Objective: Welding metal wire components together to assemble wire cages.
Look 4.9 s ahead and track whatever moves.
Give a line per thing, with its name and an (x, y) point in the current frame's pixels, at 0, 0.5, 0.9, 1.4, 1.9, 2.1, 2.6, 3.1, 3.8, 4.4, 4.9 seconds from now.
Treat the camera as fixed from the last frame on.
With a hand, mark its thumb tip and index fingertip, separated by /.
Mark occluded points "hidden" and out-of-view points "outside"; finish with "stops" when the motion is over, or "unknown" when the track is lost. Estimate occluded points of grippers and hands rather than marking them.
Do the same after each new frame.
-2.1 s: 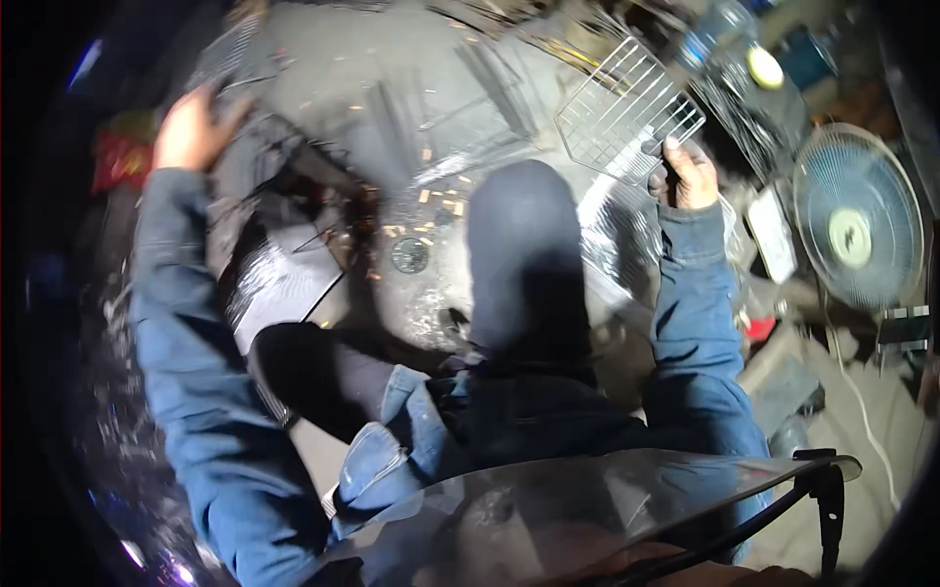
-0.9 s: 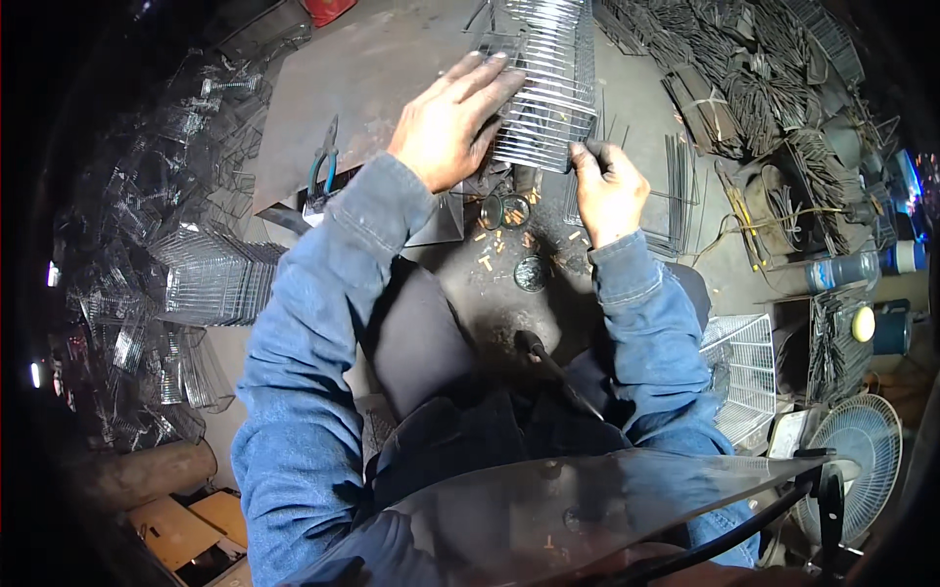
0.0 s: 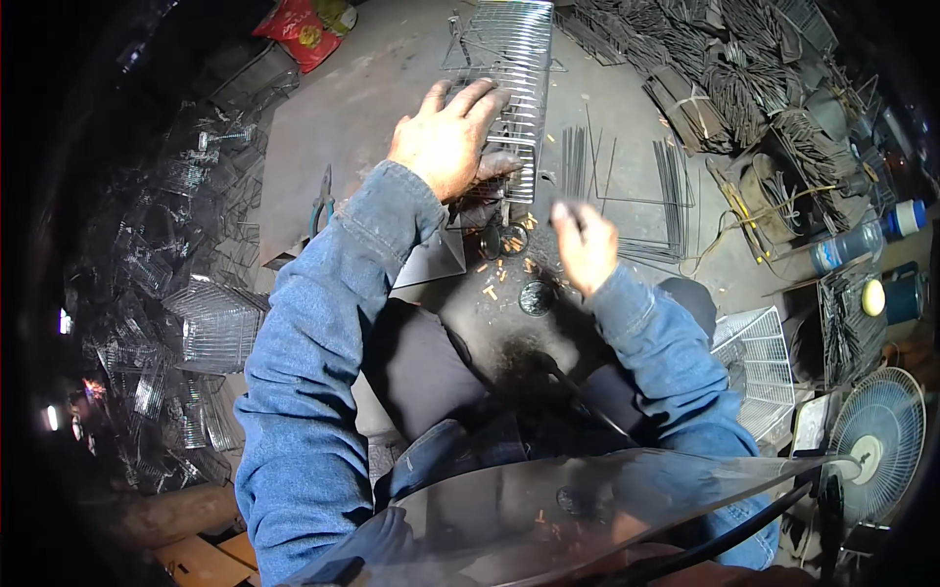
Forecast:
long bent wire cage body: (502, 81) (507, 95) (511, 97) (512, 89) (508, 84) (513, 89) (501, 115) (499, 118) (530, 93) (512, 58) (492, 66)
small wire end panel: (507, 164) (495, 172) (493, 174) (492, 170) (490, 169) (496, 169) (488, 181) (489, 179) (557, 157) hidden hidden
curved-neck welding torch: (555, 371) (531, 355) (700, 268) (658, 271) (657, 269) (655, 266) (631, 278) (632, 279) (729, 217) (719, 183) (702, 184)
rotating metal rod jig: (492, 183) (492, 183) (492, 183) hidden hidden hidden hidden hidden (536, 182) (596, 122) (589, 124)
left hand: (510, 160)/(505, 91) (494, 160)/(496, 89) (489, 158)/(495, 91) (484, 163)/(489, 92) (477, 151)/(485, 101) (483, 157)/(494, 88) (478, 164)/(495, 86) (468, 169)/(485, 87) (542, 181)/(544, 87) (595, 107)/(644, 63) (608, 82)/(621, 52)
right hand: (560, 211)/(560, 202) (535, 367)/(528, 345) (689, 293)/(678, 275) (637, 321)/(629, 300) (633, 319)/(625, 293) (634, 321)/(619, 286) (630, 305)/(612, 302) (618, 316)/(595, 306) (713, 250)/(700, 238) (688, 215)/(688, 210) (669, 229)/(669, 218)

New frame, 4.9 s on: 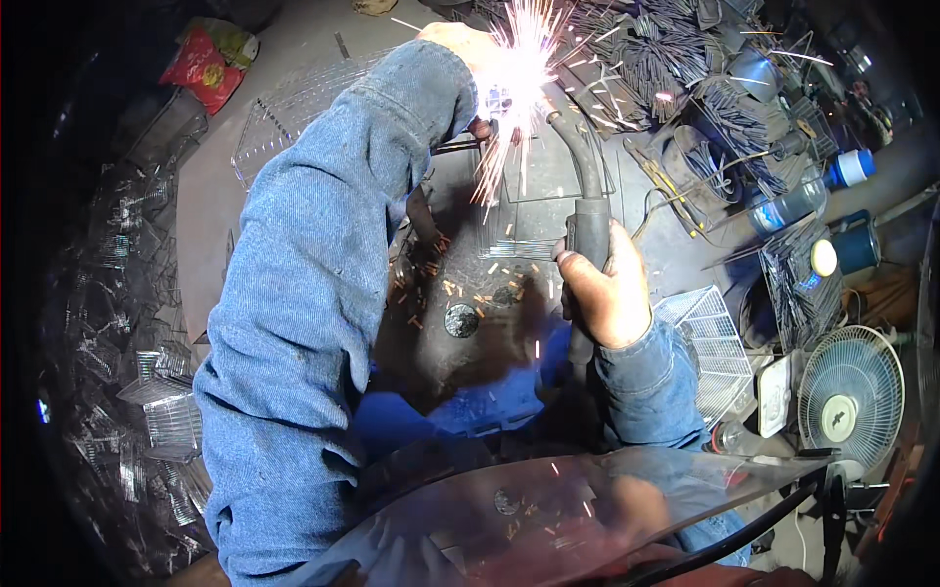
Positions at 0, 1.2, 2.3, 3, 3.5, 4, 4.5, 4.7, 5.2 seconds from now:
long bent wire cage body: (360, 103) (364, 100) (381, 102) (556, 112) hidden hidden hidden hidden hidden
curved-neck welding torch: (590, 220) (601, 242) (596, 259) (542, 271) (514, 315) (489, 352) (468, 383) stops
long bent wire cage body: hidden hidden hidden hidden hidden (157, 419) (86, 331) (148, 292) (367, 96)
rotating metal rod jig: (458, 150) (458, 150) (422, 158) (383, 179) stops
left hand: (487, 95)/(502, 56) (487, 92)/(498, 31) (396, 148)/(401, 72) (438, 17)/(432, 20) (92, 410)/(77, 401) (181, 439)/(179, 433) unknown
right hand: (567, 261)/(567, 244) (586, 275)/(585, 262) (590, 273)/(582, 266) (543, 243)/(532, 243) (567, 235)/(555, 231) (546, 359)/(542, 354) (482, 354)/(484, 318) (635, 148)/(564, 142) (539, 44)/(528, 59)

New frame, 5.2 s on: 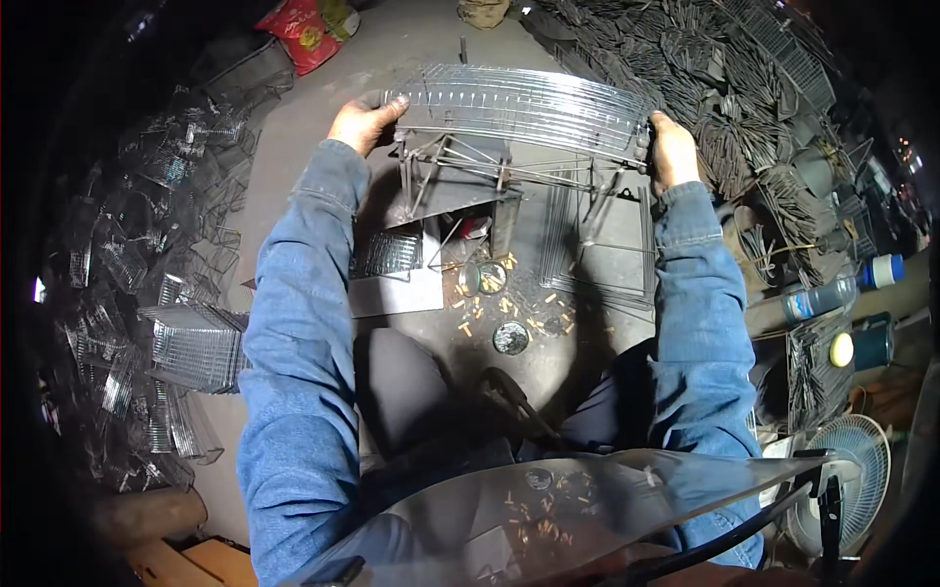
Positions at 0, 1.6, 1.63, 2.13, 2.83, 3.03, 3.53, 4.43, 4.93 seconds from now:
long bent wire cage body: (521, 110) (507, 131) (507, 131) (507, 131) (507, 131) (507, 131) (521, 117) stops
small wire end panel: hidden hidden hidden (377, 486) (330, 364) (470, 294) (526, 205) stops
left hand: (408, 97)/(402, 106) (392, 477)/(368, 478) (392, 474)/(367, 475) (387, 477)/(373, 475) (296, 387)/(314, 381) (421, 312)/(426, 305) (520, 231)/(545, 141) (529, 207)/(539, 146) (530, 201)/(540, 142)
right hand: (657, 109)/(644, 118) (630, 197)/(622, 194) (635, 195)/(625, 194) (627, 194)/(625, 197) (537, 293)/(541, 263) (534, 298)/(533, 288) (555, 223)/(558, 225) (545, 225)/(545, 218) (504, 405)/(516, 394)

